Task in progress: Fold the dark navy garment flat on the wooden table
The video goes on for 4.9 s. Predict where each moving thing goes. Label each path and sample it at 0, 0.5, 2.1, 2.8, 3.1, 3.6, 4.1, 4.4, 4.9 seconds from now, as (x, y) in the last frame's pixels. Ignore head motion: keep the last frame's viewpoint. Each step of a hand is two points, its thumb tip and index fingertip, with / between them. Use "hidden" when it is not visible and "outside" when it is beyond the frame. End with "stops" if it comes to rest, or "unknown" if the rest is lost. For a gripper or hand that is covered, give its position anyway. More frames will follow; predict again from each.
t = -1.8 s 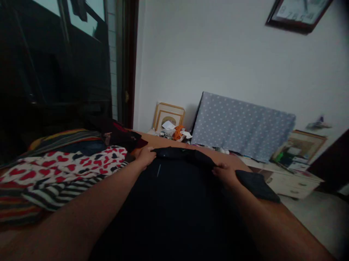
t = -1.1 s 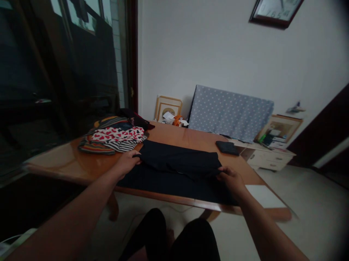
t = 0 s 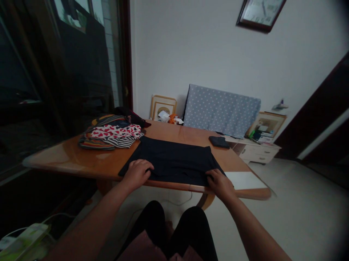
dark navy garment: (174, 162) (175, 163) (171, 168) stops
left hand: (149, 172)/(153, 170) (152, 169)/(151, 172) (141, 141)/(140, 143) (143, 140)/(143, 137) (146, 144)/(145, 142) (146, 145)/(145, 142) (137, 135)/(139, 136) stops
right hand: (211, 178)/(207, 175) (217, 178)/(213, 178) (211, 154)/(212, 155) (210, 150)/(211, 153) (210, 148)/(211, 150) (203, 151)/(205, 148) (191, 147)/(193, 145) (174, 150)/(176, 146) (156, 147)/(159, 144)

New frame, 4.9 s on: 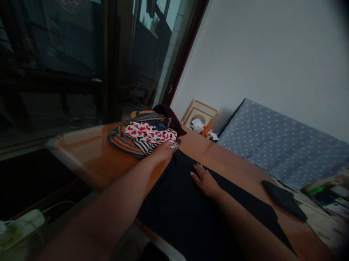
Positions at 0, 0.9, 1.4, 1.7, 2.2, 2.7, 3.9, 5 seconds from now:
dark navy garment: (203, 209) (203, 210) (208, 211) (211, 212) stops
left hand: (173, 149)/(175, 148) (175, 153)/(180, 152) (175, 163)/(180, 161) (175, 163)/(180, 160) (179, 162)/(179, 159) unknown
right hand: (192, 172)/(194, 165) (175, 163)/(176, 155) (160, 192)/(162, 179) (152, 203)/(155, 185) (248, 243)/(239, 225) outside/(282, 249) (254, 203)/(257, 199) (261, 236)/(259, 222)

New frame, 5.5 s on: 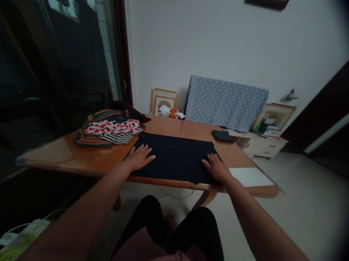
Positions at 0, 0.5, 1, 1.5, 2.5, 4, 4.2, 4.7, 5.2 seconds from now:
left hand: (155, 157)/(153, 150) (153, 162)/(151, 153) (164, 156)/(162, 150) (213, 168)/(213, 163) (221, 175)/(221, 165) (221, 175)/(220, 164) (221, 176)/(220, 161) (177, 152)/(176, 147) (175, 153)/(173, 147)
right hand: (204, 163)/(208, 157) (211, 172)/(214, 165) (234, 178)/(232, 172) (229, 168)/(225, 164) (205, 144)/(207, 142) (210, 149)/(209, 148) (216, 150)/(212, 149) (211, 166)/(212, 160) (212, 170)/(212, 163)

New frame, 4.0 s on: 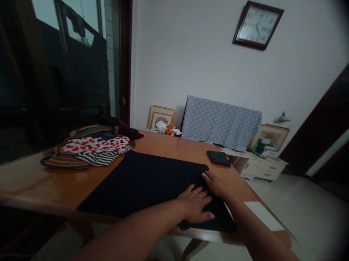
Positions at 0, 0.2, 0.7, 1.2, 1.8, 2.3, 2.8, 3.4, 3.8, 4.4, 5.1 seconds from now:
left hand: (217, 218)/(215, 198) (216, 219)/(216, 195) (165, 179)/(164, 172) (162, 181)/(162, 171) (145, 178)/(142, 168) (130, 177)/(128, 167) (135, 166)/(132, 160) (138, 164)/(134, 158) (125, 169)/(125, 162) (108, 189)/(112, 176) (110, 195)/(112, 181)
right hand: (205, 176)/(204, 173) (210, 178)/(207, 177) (205, 201)/(206, 191) (206, 206)/(206, 194) (213, 217)/(204, 203) (213, 218)/(205, 204) (212, 219)/(204, 205) (212, 218)/(203, 204) (212, 218)/(204, 204) (212, 214)/(204, 202) (204, 205)/(207, 194)

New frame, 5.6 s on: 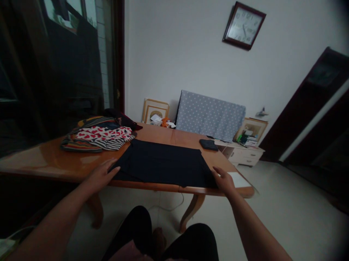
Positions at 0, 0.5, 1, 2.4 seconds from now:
right hand: (214, 172)/(213, 168) (216, 186)/(217, 175) (215, 187)/(212, 178) (210, 180)/(206, 176)

